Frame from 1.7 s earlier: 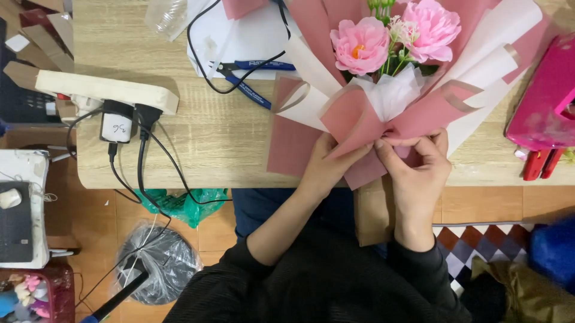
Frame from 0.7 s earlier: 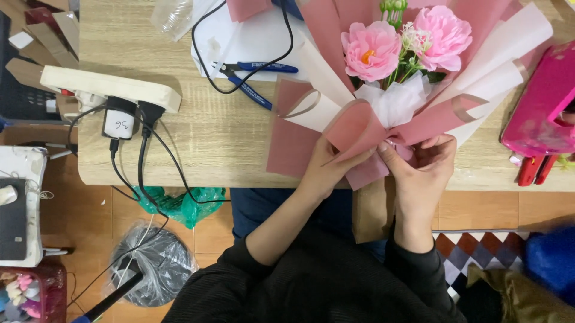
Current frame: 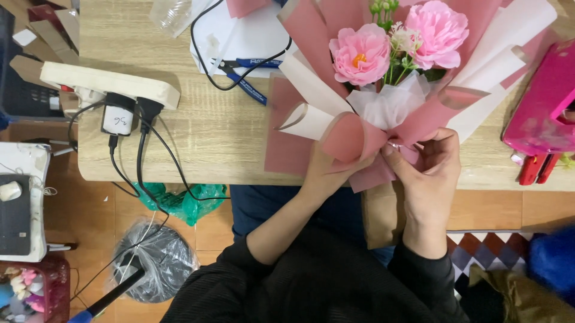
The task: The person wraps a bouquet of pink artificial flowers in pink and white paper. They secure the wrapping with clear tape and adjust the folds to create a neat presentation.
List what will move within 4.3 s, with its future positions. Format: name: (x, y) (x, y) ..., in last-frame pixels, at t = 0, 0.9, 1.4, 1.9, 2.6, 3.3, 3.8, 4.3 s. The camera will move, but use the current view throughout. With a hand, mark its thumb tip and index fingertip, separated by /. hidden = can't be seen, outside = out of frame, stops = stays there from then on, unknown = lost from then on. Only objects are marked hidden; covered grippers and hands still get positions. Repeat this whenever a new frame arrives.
pink flower bouquet wrapped in pink and white paper: (388, 99) (407, 95) (434, 94) (401, 101) (417, 89) (417, 85) stops
strip of clear tape: hidden hidden outside outside (572, 134) (543, 137) (537, 138) (533, 139)
left hand: (360, 157)/(345, 113) (391, 142)/(367, 110) (414, 145)/(402, 122) (343, 129)/(379, 144) (399, 147)/(384, 121) (412, 141)/(375, 108) (431, 140)/(380, 111) (428, 138)/(379, 105)
right hand: (380, 146)/(420, 138) outside outside outside outside (553, 143)/(547, 152) (554, 140)/(544, 151) (554, 141)/(540, 151)

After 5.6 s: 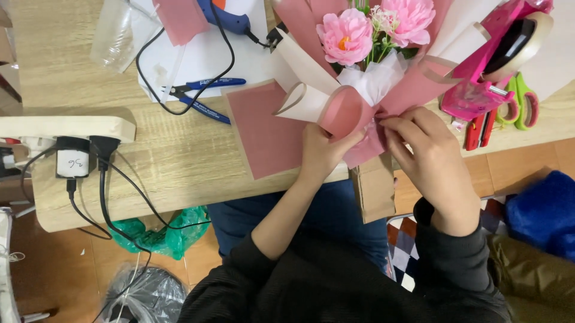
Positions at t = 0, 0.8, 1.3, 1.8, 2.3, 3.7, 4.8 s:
strip of clear tape: (379, 122) (375, 121) (371, 122) (373, 124) (373, 123) (380, 119) (363, 116)
left hand: (370, 130)/(326, 145) (369, 129)/(338, 145) (364, 128)/(346, 110) (366, 129)/(347, 102) (367, 140)/(339, 104) (364, 139)/(340, 106) (346, 136)/(331, 115)
right hand: (387, 130)/(384, 123) (379, 119)/(385, 121) (376, 122)/(389, 129) (378, 122)/(388, 131) (378, 119)/(399, 125) (378, 115)/(398, 112) (357, 139)/(361, 120)

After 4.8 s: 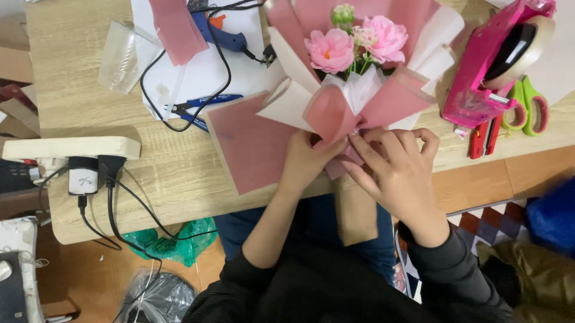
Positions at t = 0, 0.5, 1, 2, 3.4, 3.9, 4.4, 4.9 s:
pink flower bouquet wrapped in pink and white paper: (358, 92) (333, 102) (336, 95) (342, 87) (315, 90) (314, 78) stops
strip of clear tape: (354, 133) (322, 134) hidden hidden hidden hidden hidden hidden
left hand: (343, 149)/(328, 128) (317, 136)/(291, 128) (305, 129)/(298, 111) (331, 159)/(316, 132) (343, 106)/(344, 115) (333, 94)/(338, 110) (343, 97)/(343, 111) (342, 98)/(342, 113)
right hand: (349, 155)/(352, 136) (327, 140)/(333, 136) (345, 112)/(325, 119) (362, 144)/(369, 134) (352, 118)/(350, 118) (351, 115)/(350, 113) stops

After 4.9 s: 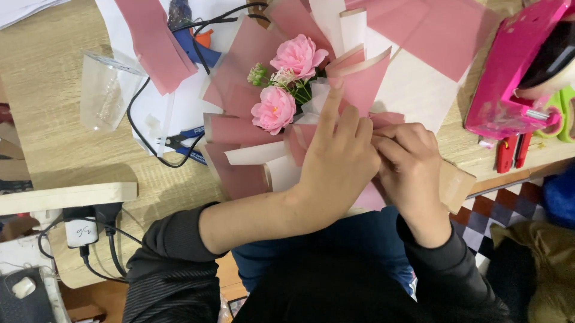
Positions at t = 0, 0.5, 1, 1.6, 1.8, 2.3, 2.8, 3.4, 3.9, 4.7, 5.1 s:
pink flower bouquet wrapped in pink and white paper: (319, 108) (320, 107) (319, 105) (319, 100) (320, 98) (316, 98) (315, 98) (314, 100) (316, 99) (358, 123) (359, 125)
left hand: (354, 129)/(354, 144) (350, 127)/(352, 143) (346, 122)/(350, 140) (344, 117)/(349, 133) (339, 119)/(347, 134) (334, 114)/(345, 133) (330, 116)/(341, 132) (340, 155)/(340, 139) (351, 171)/(349, 168) (344, 186)/(326, 168) (345, 186)/(316, 153)
right hand: (369, 142)/(369, 140) (370, 138)/(372, 150) (367, 143)/(372, 156) (353, 147)/(358, 145) (351, 143)/(358, 145) (350, 137)/(358, 150) (356, 141)/(360, 158) (351, 157)/(352, 155) (351, 166)/(352, 154) (350, 198)/(358, 187) (343, 205)/(358, 195)

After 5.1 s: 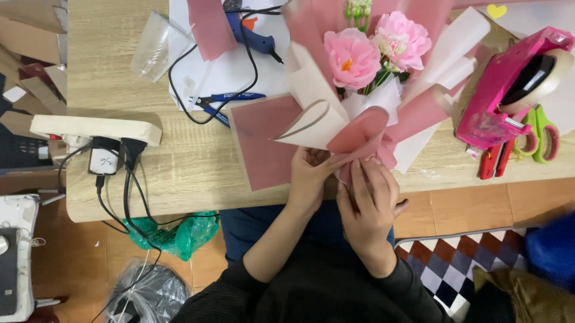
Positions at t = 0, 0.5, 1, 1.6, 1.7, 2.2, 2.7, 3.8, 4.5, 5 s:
pink flower bouquet wrapped in pink and white paper: (368, 103) (353, 110) (353, 116) (343, 118) (342, 116) (342, 114) (335, 111) (329, 88) (341, 94) (344, 94)
left hand: (349, 155)/(328, 127) (337, 161)/(324, 135) (339, 169)/(322, 136) (330, 171)/(322, 146) (333, 166)/(322, 139) (333, 161)/(317, 132) (330, 161)/(320, 137) (317, 137)/(320, 128) (333, 137)/(327, 125) (326, 142)/(324, 130)
right hand: (345, 173)/(359, 162) (334, 176)/(358, 162) (350, 173)/(355, 178) (345, 163)/(349, 168) (345, 161)/(348, 166) (351, 158)/(353, 163) (346, 162)/(352, 156) (336, 165)/(327, 136) (327, 171)/(357, 139) (313, 184)/(373, 145)

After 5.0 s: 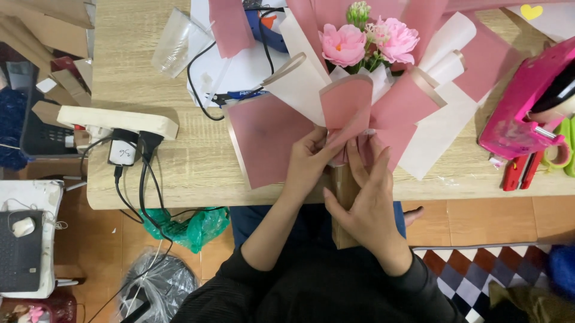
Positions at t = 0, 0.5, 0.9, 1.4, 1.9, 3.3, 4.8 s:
pink flower bouquet wrapped in pink and white paper: (361, 94) (372, 101) (383, 100) (381, 99) (382, 100) (390, 108) (408, 117)
left hand: (340, 142)/(339, 130) (353, 149)/(345, 129) (364, 153)/(362, 128) (363, 148)/(358, 139) (369, 150)/(356, 142) (361, 159)/(359, 133) (373, 172)/(377, 155)
right hand: (325, 185)/(389, 148) (365, 186)/(395, 141) (393, 160)/(386, 126) (382, 142)/(364, 132) (397, 131)/(408, 146) (467, 110)/(463, 100) (405, 153)/(395, 122)

